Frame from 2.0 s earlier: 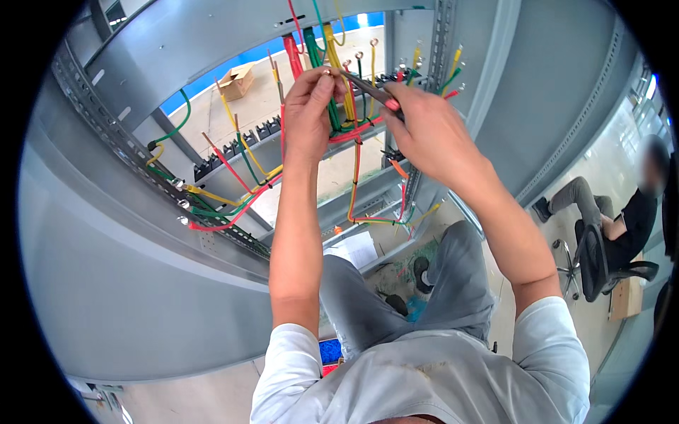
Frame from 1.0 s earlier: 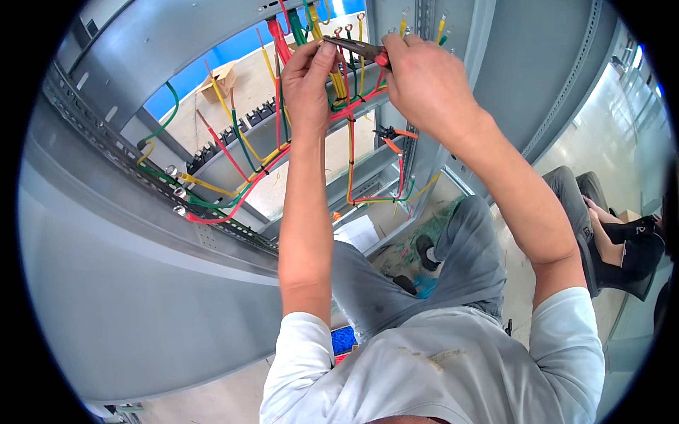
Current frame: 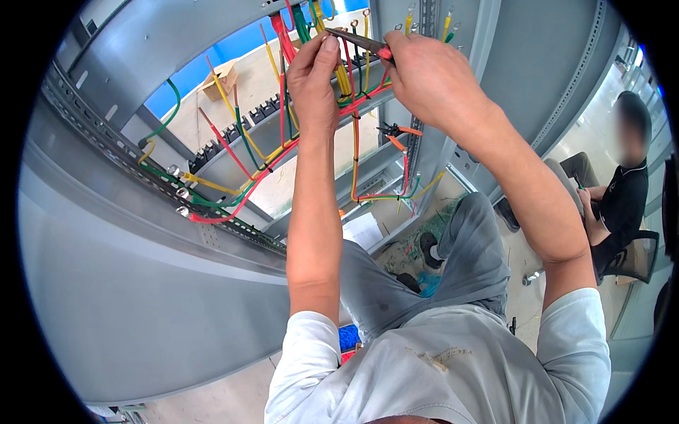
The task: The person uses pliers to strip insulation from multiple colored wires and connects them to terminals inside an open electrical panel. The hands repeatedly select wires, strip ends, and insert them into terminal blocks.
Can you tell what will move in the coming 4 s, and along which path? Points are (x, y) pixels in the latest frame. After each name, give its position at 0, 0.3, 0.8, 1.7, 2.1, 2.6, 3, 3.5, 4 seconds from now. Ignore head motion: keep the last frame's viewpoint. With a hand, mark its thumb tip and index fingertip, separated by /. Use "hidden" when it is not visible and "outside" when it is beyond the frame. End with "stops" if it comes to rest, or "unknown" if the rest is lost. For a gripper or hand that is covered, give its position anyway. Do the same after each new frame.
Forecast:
red and black needle-nose pliers: (377, 49) (377, 48) (361, 76) (362, 66) (356, 60) (349, 65) (346, 77) (431, 241) (435, 217)
left hand: (331, 40)/(335, 33) (330, 40)/(335, 33) (315, 53)/(321, 37) (308, 43)/(315, 35) (312, 43)/(319, 36) (304, 49)/(309, 39) (295, 45)/(303, 40) (292, 39)/(300, 35) (298, 46)/(304, 42)
right hand: (407, 65)/(405, 58) (408, 65)/(402, 57) (346, 103)/(378, 115) (351, 81)/(367, 99) (353, 77)/(370, 82) (332, 93)/(353, 102) (329, 87)/(326, 104) (429, 254)/(417, 247) (432, 225)/(427, 216)

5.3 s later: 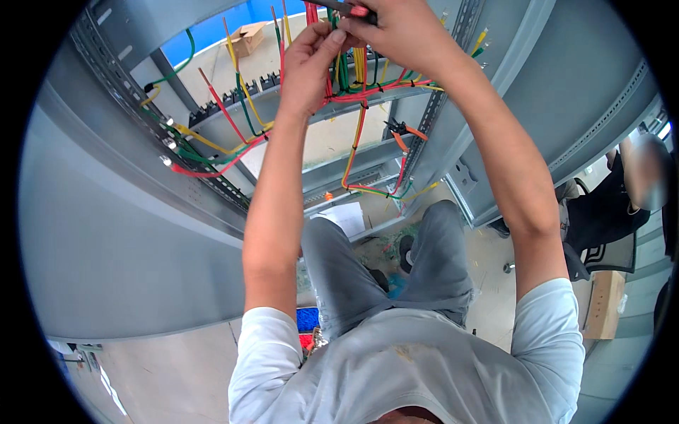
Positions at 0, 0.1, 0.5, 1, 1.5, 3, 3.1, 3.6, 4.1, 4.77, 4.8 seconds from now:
red and black needle-nose pliers: (355, 11) (376, 4) (446, 152) (441, 234) (450, 245) (374, 93) (374, 97) (380, 89) (390, 85) (379, 95) (378, 96)
thin yellow wire: (337, 66) (339, 65) (344, 55) (334, 24) stops
thin red wire: hidden hidden hidden (324, 70) (311, 68) (338, 84) (338, 87) (353, 81) (343, 61) (329, 70) (327, 71)
left hand: (341, 32)/(345, 27) (341, 31)/(345, 25) (326, 20)/(337, 23) (322, 28)/(315, 28) (304, 32)/(294, 25) (339, 63)/(346, 51) (339, 64)/(345, 51) (356, 70)/(363, 52) (356, 65)/(364, 45) (343, 70)/(356, 52) (343, 70)/(356, 53)
right hand: (351, 18)/(363, 13) (358, 13)/(372, 12) (427, 160)/(424, 152) (437, 235)/(433, 228) (446, 241)/(440, 246) (373, 95)/(353, 122) (374, 97)/(355, 126) (377, 100)/(386, 126) (381, 99)/(393, 100) (379, 111)/(388, 106) (379, 111)/(388, 105)

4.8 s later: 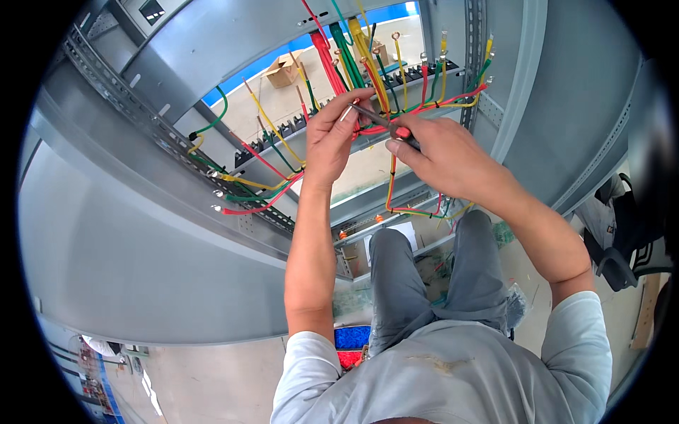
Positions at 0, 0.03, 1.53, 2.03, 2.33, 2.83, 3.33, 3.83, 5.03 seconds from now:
red and black needle-nose pliers: (396, 129) (395, 130) (419, 94) (415, 87) (415, 81) (379, 122) (349, 143) (393, 95) (367, 111)
thin red wire: (348, 111) (347, 112) (378, 96) (369, 74) (369, 67) (345, 89) (331, 97) (355, 115) (343, 114)
left hand: (358, 112)/(368, 91) (358, 112)/(368, 92) (368, 87)/(374, 72) (375, 83)/(380, 65) (374, 75)/(378, 57) (349, 92)/(350, 69) (335, 102)/(338, 76) (348, 80)/(354, 64) (328, 82)/(338, 66)
right hand: (396, 145)/(407, 137) (395, 145)/(407, 136) (435, 109)/(438, 92) (440, 109)/(442, 90) (440, 101)/(441, 88) (365, 151)/(393, 162) (349, 150)/(353, 181) (381, 115)/(408, 120) (351, 127)/(360, 142)

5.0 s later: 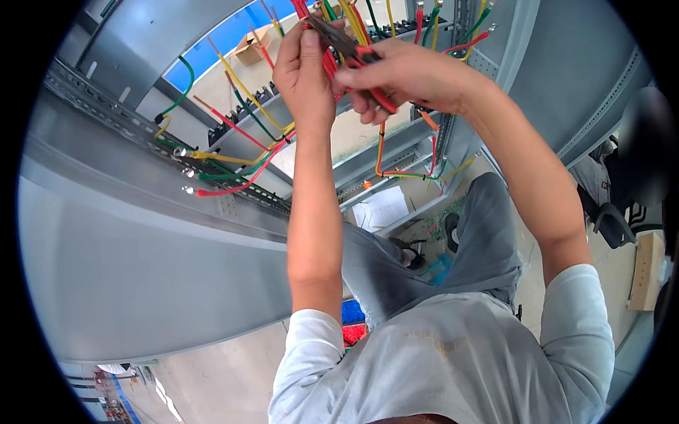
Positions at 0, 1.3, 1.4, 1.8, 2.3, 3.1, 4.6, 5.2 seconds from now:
red and black needle-nose pliers: (359, 59) (468, 264) (469, 264) (430, 191) (356, 102) (366, 95) (345, 103) (339, 105)
thin yellow wire: hidden (277, 31) (272, 35) (321, 91) (305, 57) (318, 76) (306, 70) (292, 79)
left hand: (309, 32)/(320, 16) (295, 44)/(266, 35) (287, 44)/(263, 35) (311, 54)/(315, 43) (308, 60)/(316, 44) (341, 78)/(342, 55) (318, 71)/(328, 56) (308, 92)/(321, 72)
right hand: (342, 77)/(351, 95) (466, 263)/(458, 259) (465, 262)/(458, 262) (426, 204)/(418, 204) (352, 102)/(337, 123) (361, 116)/(374, 137) (335, 132)/(352, 148) (331, 134)/(358, 153)

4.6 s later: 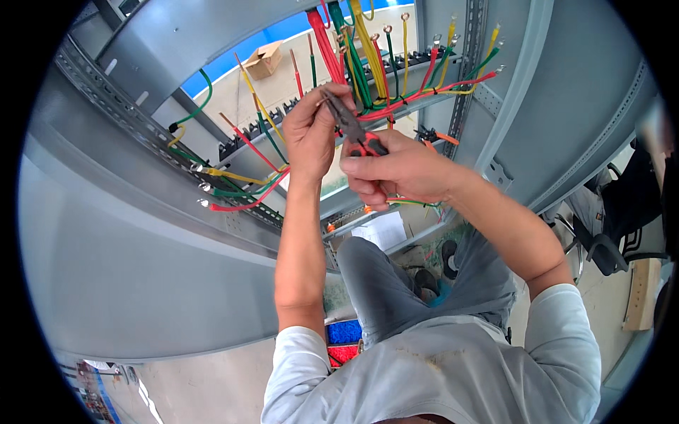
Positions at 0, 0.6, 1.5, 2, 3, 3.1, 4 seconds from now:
red and black needle-nose pliers: (359, 138) (354, 140) (390, 80) (388, 76) (338, 141) (335, 144) (363, 96)
thin yellow wire: (324, 102) (309, 110) (341, 66) (339, 65) (301, 99) (302, 101) (335, 124)
left hand: (334, 102)/(344, 88) (324, 123)/(336, 103) (348, 74)/(355, 57) (346, 70)/(355, 56) (288, 107)/(307, 67) (293, 106)/(312, 68) (318, 82)/(328, 65)
right hand: (348, 165)/(362, 181) (345, 168)/(368, 186) (423, 100)/(416, 80) (426, 96)/(418, 71) (326, 155)/(337, 175) (332, 156)/(337, 176) (356, 118)/(370, 119)

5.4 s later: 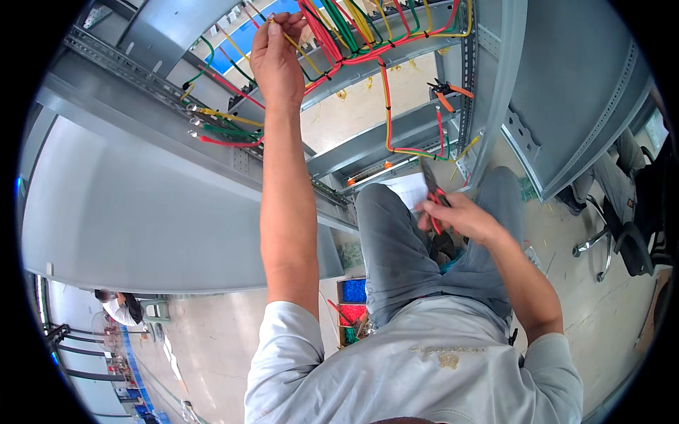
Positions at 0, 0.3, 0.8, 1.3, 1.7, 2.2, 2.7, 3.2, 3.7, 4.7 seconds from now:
red and black needle-nose pliers: (435, 195) (339, 91) (300, 60) (301, 53) (316, 45) (336, 59) (487, 174) (415, 267) (342, 239) (350, 238)
right hand: (426, 205)/(424, 216) (327, 99)/(325, 121) (296, 58)/(278, 87) (299, 42)/(276, 73) (299, 51)/(309, 75) (318, 75)/(330, 88) (479, 180)/(470, 180) (414, 281)/(415, 260) (448, 229)/(451, 229) (432, 238)/(432, 239)

